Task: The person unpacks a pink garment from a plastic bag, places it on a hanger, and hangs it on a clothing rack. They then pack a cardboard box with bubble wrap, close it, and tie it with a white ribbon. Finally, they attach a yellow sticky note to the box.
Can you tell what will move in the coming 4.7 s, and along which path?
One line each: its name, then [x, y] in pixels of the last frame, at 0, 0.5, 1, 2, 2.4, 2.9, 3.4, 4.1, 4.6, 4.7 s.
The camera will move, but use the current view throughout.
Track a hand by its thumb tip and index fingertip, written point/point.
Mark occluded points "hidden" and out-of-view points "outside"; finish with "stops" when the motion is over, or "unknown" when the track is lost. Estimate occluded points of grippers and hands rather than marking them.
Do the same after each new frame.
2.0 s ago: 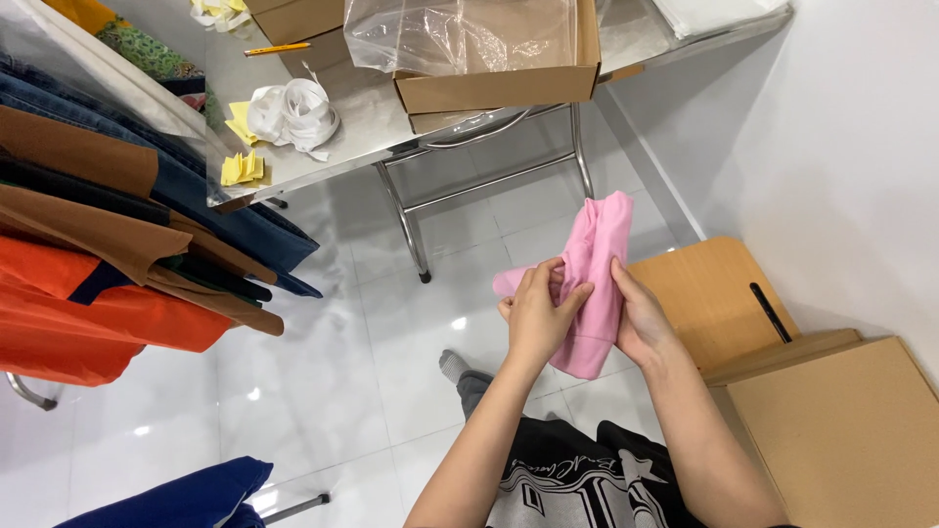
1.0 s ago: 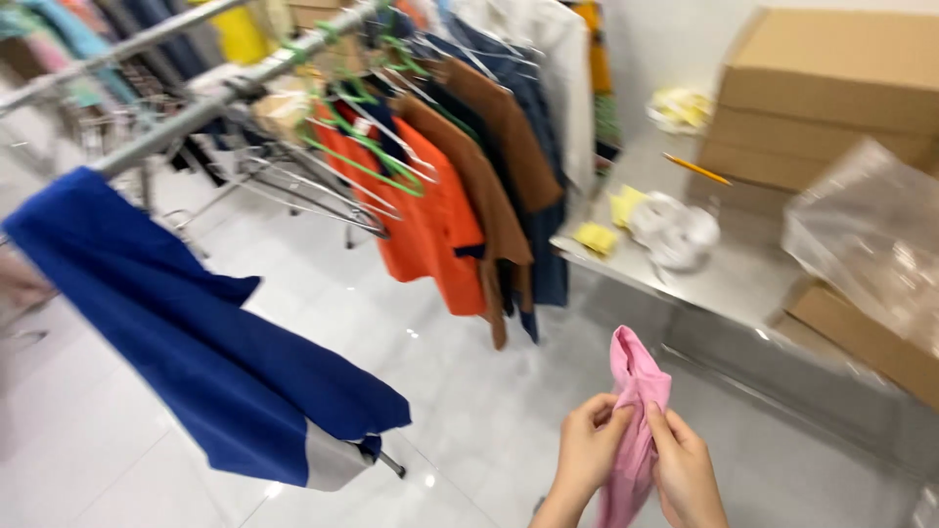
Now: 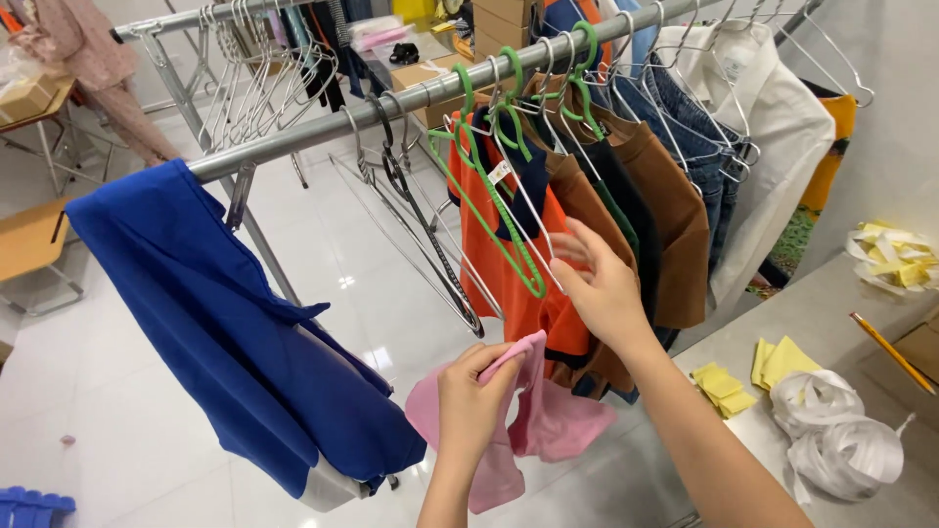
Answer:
pink shirt: [521, 415] [532, 435] [604, 471] outside [599, 520] [631, 516] [618, 522] [684, 526] outside outside
white wire hanger: [525, 198] [521, 174] [651, 316] [687, 446] [782, 454] [802, 511] [703, 496] outside [733, 511] [715, 499]
left hand: [514, 357]/[528, 342] [547, 360]/[550, 350] [650, 419]/[651, 418] [675, 510]/[676, 502] [642, 466]/[645, 463] [665, 479]/[669, 469] [630, 475]/[639, 468] [580, 440]/[586, 442] [608, 471]/[611, 458] [611, 460]/[615, 452]
right hand: [556, 263]/[568, 220] [555, 240]/[545, 196] [729, 489]/[735, 437] [810, 447]/[740, 438] [857, 505]/[833, 522] [866, 521]/outside [784, 491]/[757, 516] [885, 527]/outside [767, 473]/[759, 518] [738, 459]/[729, 501]

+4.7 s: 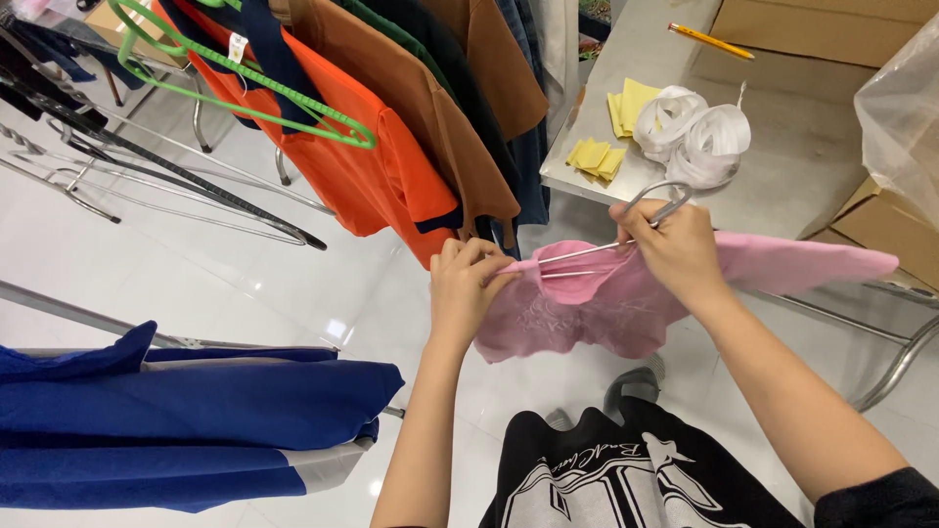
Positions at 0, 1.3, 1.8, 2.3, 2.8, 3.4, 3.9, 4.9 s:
pink shirt: [616, 296] [546, 299] [506, 293] [438, 186] [287, 36] [228, 75] [770, 183] [770, 183]
white wire hanger: [609, 246] [514, 245] [446, 176] [359, 111] [215, 10] [178, 25] [211, 29] hidden
green plastic hanger: [246, 85] [246, 85] [246, 85] [242, 106] [231, 126] [235, 113] [226, 94] hidden
clear plastic bag: [902, 120] [902, 120] [902, 120] [902, 120] [902, 120] [902, 120] [902, 120] outside
left hand: [517, 274]/[515, 264] [432, 255]/[433, 252] [368, 198]/[352, 173] [333, 161]/[363, 167] [298, 153]/[312, 150] [309, 174]/[331, 155] [510, 229]/[523, 223] outside
right hand: [607, 200]/[617, 240] [648, 284]/[633, 287] [608, 250]/[577, 239] [512, 164]/[483, 164] [389, 95]/[362, 106] [358, 150]/[326, 114] [556, 248]/[543, 244] outside

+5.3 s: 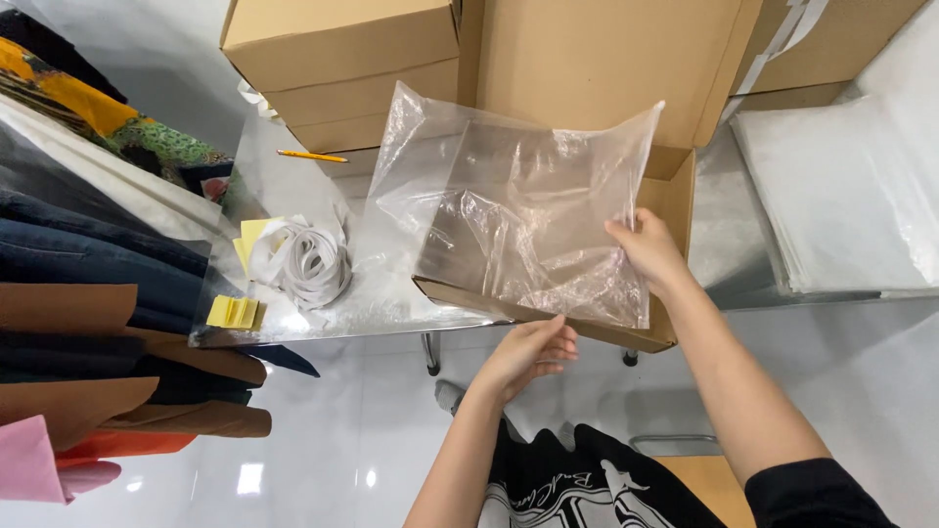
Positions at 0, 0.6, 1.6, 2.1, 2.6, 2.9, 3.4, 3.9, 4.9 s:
clear plastic bag: [514, 213] [546, 224] [582, 286] [582, 288] [574, 299] [567, 294] [562, 306] [567, 310] [585, 314]
left hand: [561, 315]/[575, 335] [589, 284]/[608, 278] [397, 319]/[411, 320] [403, 309]/[416, 323] [408, 309]/[425, 319] [399, 305]/[407, 312] [395, 297]/[413, 304] [400, 314]/[402, 313] [418, 274]/[412, 274]
right hand: [603, 225]/[613, 221] [674, 271]/[679, 261] [726, 301]/[724, 299] [753, 280]/[746, 283] [739, 265]/[727, 273] [737, 248]/[724, 259] [722, 233]/[711, 251] [717, 241]/[705, 241] [699, 208]/[687, 226]

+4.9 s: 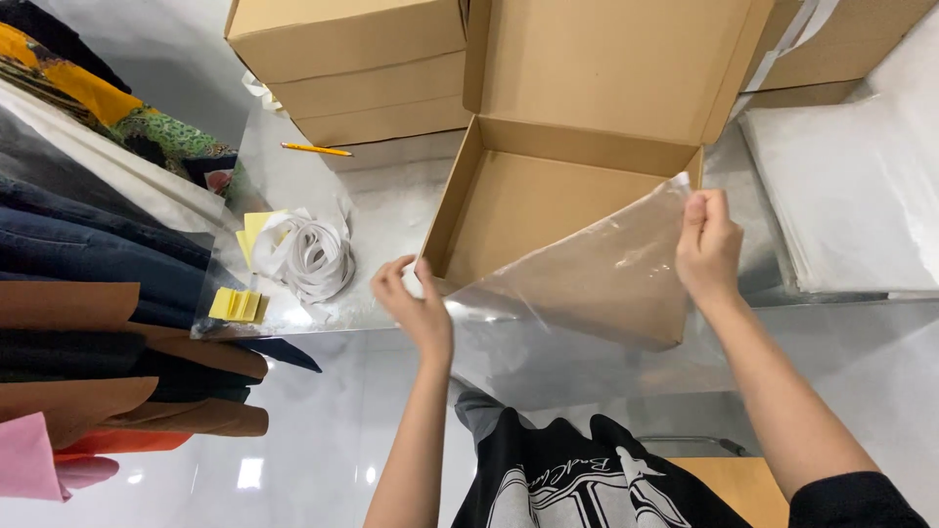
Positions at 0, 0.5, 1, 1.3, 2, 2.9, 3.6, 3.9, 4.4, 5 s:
clear plastic bag: [587, 301] [595, 292] [572, 277] [523, 244] [543, 273] [528, 283] [470, 286] [463, 271] [450, 236] [452, 227]
left hand: [419, 259]/[413, 259] [588, 195]/[581, 201] [544, 170]/[545, 174] [382, 139]/[392, 142] [413, 286]/[403, 284] [412, 275]/[414, 274] [359, 219]/[366, 218] [281, 215]/[289, 215] [328, 201]/[319, 194] [362, 229]/[369, 236]
right hand: [704, 196]/[692, 215] [615, 202]/[611, 216] [555, 171]/[560, 182] [617, 193]/[622, 200] [638, 192]/[651, 186] [641, 349]/[641, 342] [548, 292]/[538, 267] [581, 224]/[579, 216] [536, 152]/[542, 154] [530, 217]/[547, 222]

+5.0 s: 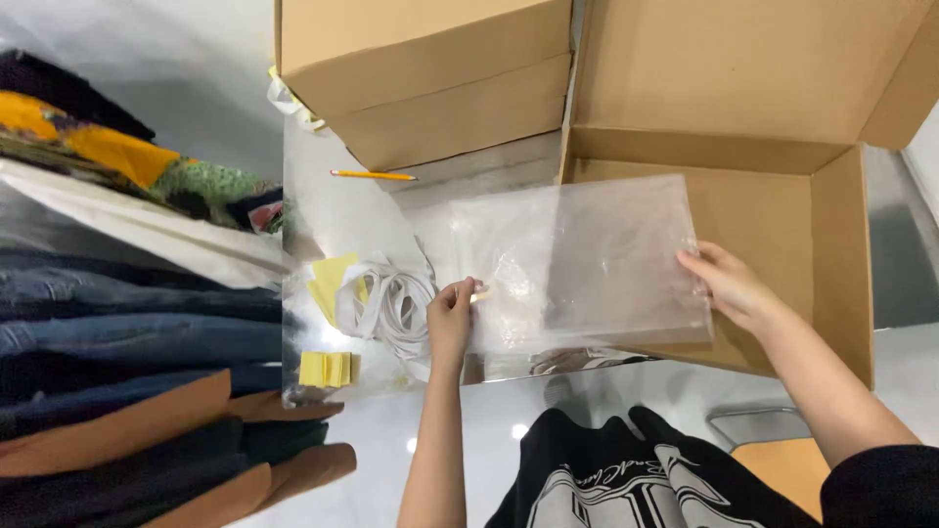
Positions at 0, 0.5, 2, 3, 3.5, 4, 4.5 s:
clear plastic bag: [575, 267] [564, 252] outside outside outside outside outside
left hand: [471, 280]/[476, 284] [465, 274]/[468, 280] outside outside/[932, 171] outside outside outside
right hand: [674, 251]/[681, 247] [677, 242]/[677, 238] outside outside outside outside outside

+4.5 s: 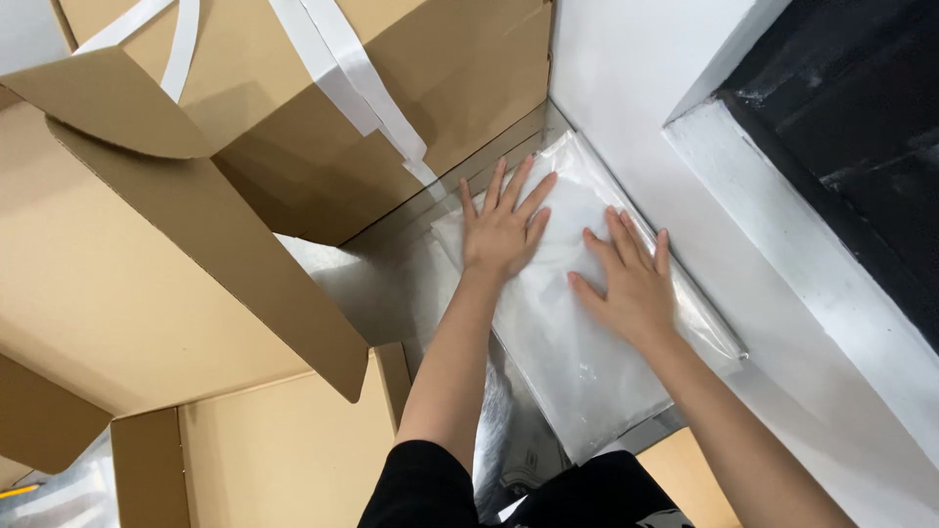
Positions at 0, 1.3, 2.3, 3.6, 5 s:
clear plastic bag: [580, 301] [584, 287] [579, 329] stops
cardboard box with hinged lid: [264, 440] [264, 440] [264, 440] [304, 484] [323, 495]
left hand: [548, 210]/[557, 177] [549, 209]/[555, 175] [434, 482]/[441, 457] outside outside
right hand: [570, 279]/[584, 234] [580, 408]/[643, 314] [561, 400]/[606, 332] outside outside

